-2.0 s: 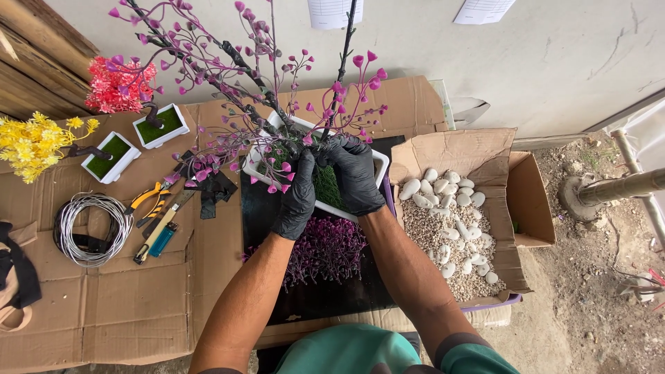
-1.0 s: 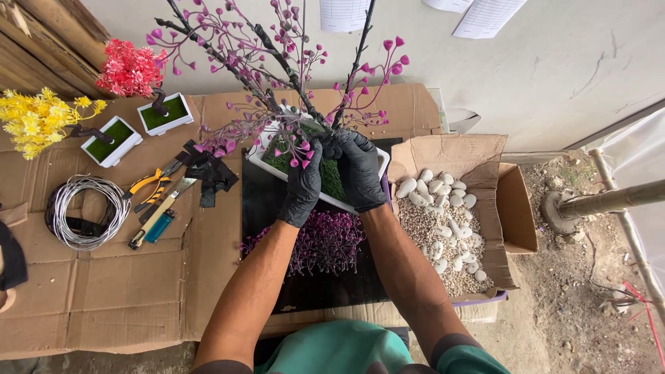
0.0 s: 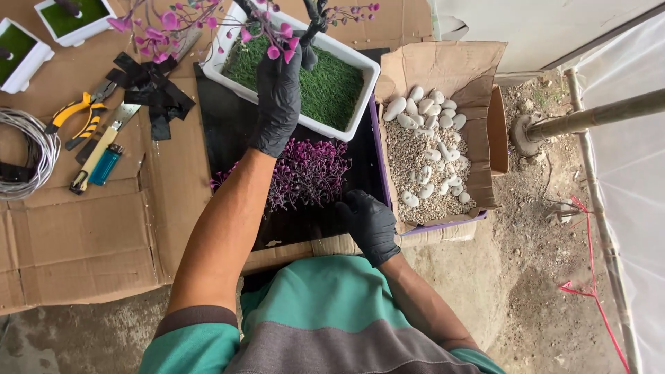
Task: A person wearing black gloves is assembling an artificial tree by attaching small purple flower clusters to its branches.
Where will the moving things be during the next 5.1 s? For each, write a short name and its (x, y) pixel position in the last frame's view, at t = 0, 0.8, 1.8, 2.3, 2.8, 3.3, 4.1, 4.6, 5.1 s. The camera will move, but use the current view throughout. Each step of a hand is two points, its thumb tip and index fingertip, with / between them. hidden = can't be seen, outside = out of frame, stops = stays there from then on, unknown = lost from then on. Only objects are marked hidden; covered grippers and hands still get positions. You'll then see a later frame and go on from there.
purple flower sprig: hidden (354, 181) (353, 178) (330, 190) (324, 189) (333, 176) (328, 173) (330, 182) (324, 177)
left hand: (295, 48)/(309, 51) (295, 48)/(305, 46) (281, 137)/(267, 115) (323, 175)/(330, 180) (322, 182)/(322, 181) (307, 194)/(319, 200) (302, 193)/(309, 193) (302, 182)/(292, 179) (309, 188)/(302, 179)
right hand: (339, 205)/(347, 198) (368, 199)/(370, 199) (356, 197)/(362, 197) (338, 204)/(343, 203) (331, 202)/(337, 197) (359, 193)/(360, 190) (347, 186)/(350, 186) (347, 190)/(353, 192) (323, 194)/(333, 161)

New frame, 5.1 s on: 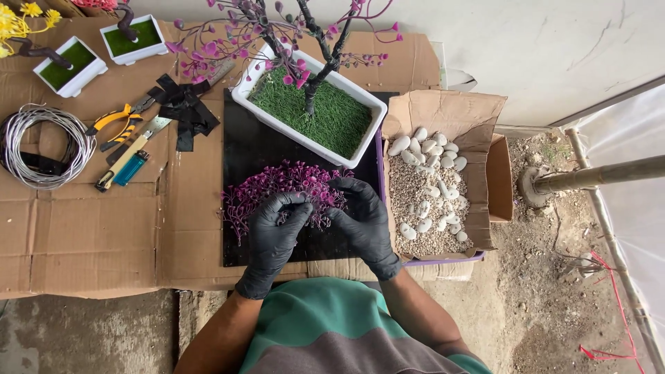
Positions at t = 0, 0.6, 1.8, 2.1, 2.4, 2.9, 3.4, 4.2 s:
purple flower sprig: (326, 194) (328, 194) (383, 166) (374, 171) (370, 172) (398, 171) (420, 97) (365, 19)
purple flower sprig: hidden (303, 223) (329, 215) (332, 207) (331, 201) (317, 180) (290, 133) (293, 79)
left hand: (312, 203)/(306, 194) (315, 204)/(318, 205) (328, 205)/(336, 192) (329, 210)/(335, 208) (328, 194)/(332, 198) (344, 184)/(345, 177) (332, 133)/(316, 109) (339, 65)/(324, 49)
right hand: (324, 210)/(336, 181) (321, 199)/(330, 196) (378, 166)/(384, 168) (366, 176)/(375, 175) (371, 188)/(364, 180) (348, 184)/(351, 180) (370, 127)/(366, 142) (331, 18)/(334, 17)

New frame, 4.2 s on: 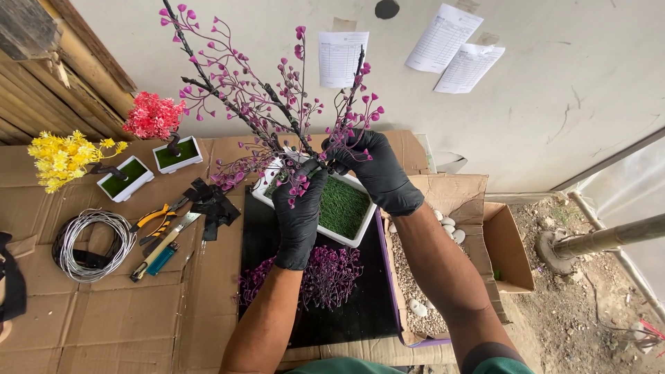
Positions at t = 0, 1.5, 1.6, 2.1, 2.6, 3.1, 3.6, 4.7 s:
purple flower sprig: (348, 143) (347, 141) (346, 141) (348, 140) (349, 142) (347, 140) (348, 139) (335, 137)
purple flower sprig: (298, 185) (293, 184) (294, 184) (298, 183) (298, 183) (296, 183) (296, 183) (305, 276)
left hand: (333, 173)/(321, 162) (330, 165)/(319, 170) (330, 164)/(319, 169) (336, 160)/(327, 157) (332, 164)/(325, 162) (337, 162)/(329, 159) (332, 166)/(324, 160) (283, 248)/(302, 226)
right hand: (323, 145)/(326, 144) (323, 147)/(324, 145) (322, 149)/(322, 145) (320, 154)/(322, 160) (320, 157)/(323, 159) (323, 160)/(327, 155) (320, 158)/(325, 155) (328, 279)/(328, 273)

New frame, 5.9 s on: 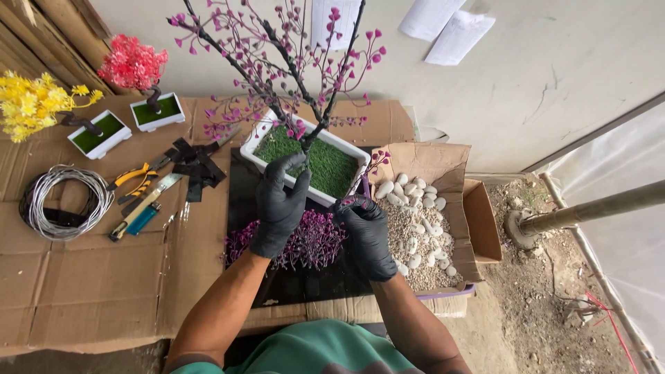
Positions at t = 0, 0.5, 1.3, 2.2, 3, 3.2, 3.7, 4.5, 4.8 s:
purple flower sprig: (371, 168) (350, 165) (292, 175) (269, 157) (263, 158) (263, 155) (260, 154) (288, 157) (290, 152)
left hand: (309, 170)/(303, 153) (319, 126)/(312, 115) (331, 151)/(321, 146) (308, 137)/(301, 131) (305, 141)/(285, 125) (309, 139)/(281, 122) (311, 132)/(284, 125) (323, 138)/(299, 134) (317, 139)/(294, 121)
right hand: (334, 206)/(340, 206) (334, 149)/(346, 146) (333, 140)/(333, 138) (338, 123)/(341, 115) (338, 122)/(341, 115) (339, 123)/(340, 115) (340, 123)/(342, 114) (332, 127)/(332, 117) (327, 123)/(327, 118)

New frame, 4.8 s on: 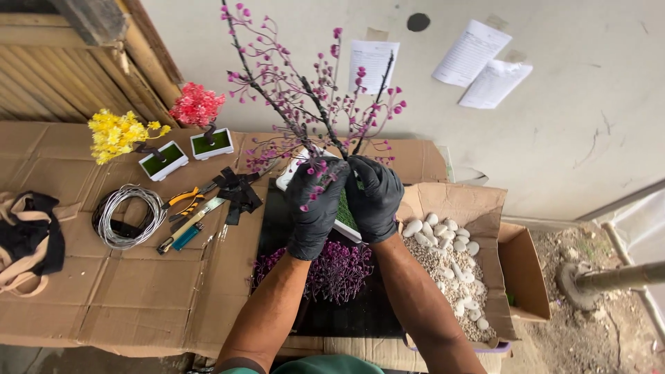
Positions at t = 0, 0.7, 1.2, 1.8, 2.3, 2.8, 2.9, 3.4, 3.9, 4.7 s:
purple flower sprig: (316, 187) (332, 184) (338, 188) (335, 184) (340, 190) (339, 193) (336, 196) (324, 190) (325, 198) (326, 203)
left hand: (342, 176)/(322, 159) (349, 167)/(346, 155) (349, 167)/(346, 157) (357, 170)/(350, 159) (356, 170)/(345, 162) (353, 173)/(334, 160) (355, 175)/(338, 163) (354, 170)/(336, 166) (355, 176)/(330, 162) (320, 307)/(314, 260)
right hand: (349, 164)/(349, 159) (340, 164)/(348, 159) (343, 164)/(353, 159) (345, 163)/(350, 159) (346, 165)/(366, 144) (353, 167)/(357, 164) (352, 166)/(353, 161) (349, 163)/(350, 160) (351, 170)/(351, 163) (326, 308)/(322, 273)

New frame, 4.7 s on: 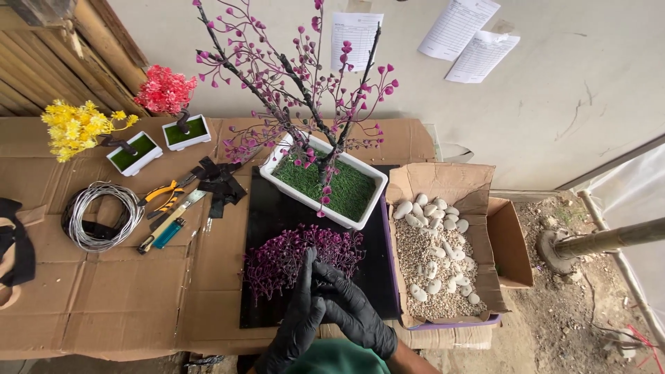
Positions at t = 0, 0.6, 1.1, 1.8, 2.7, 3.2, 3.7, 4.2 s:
left hand: (318, 301)/(308, 252) (342, 344)/(364, 296) (320, 304)/(336, 314) (329, 262)/(313, 227) (319, 202)/(280, 187) (315, 204)/(283, 185) (319, 203)/(281, 186) (313, 207)/(281, 186)
right hand: (324, 302)/(317, 266) outside/(285, 336) (279, 372)/(278, 348) (357, 266)/(365, 225) (370, 189)/(383, 170) (368, 197)/(382, 181) (368, 202)/(381, 184) (372, 205)/(385, 186)

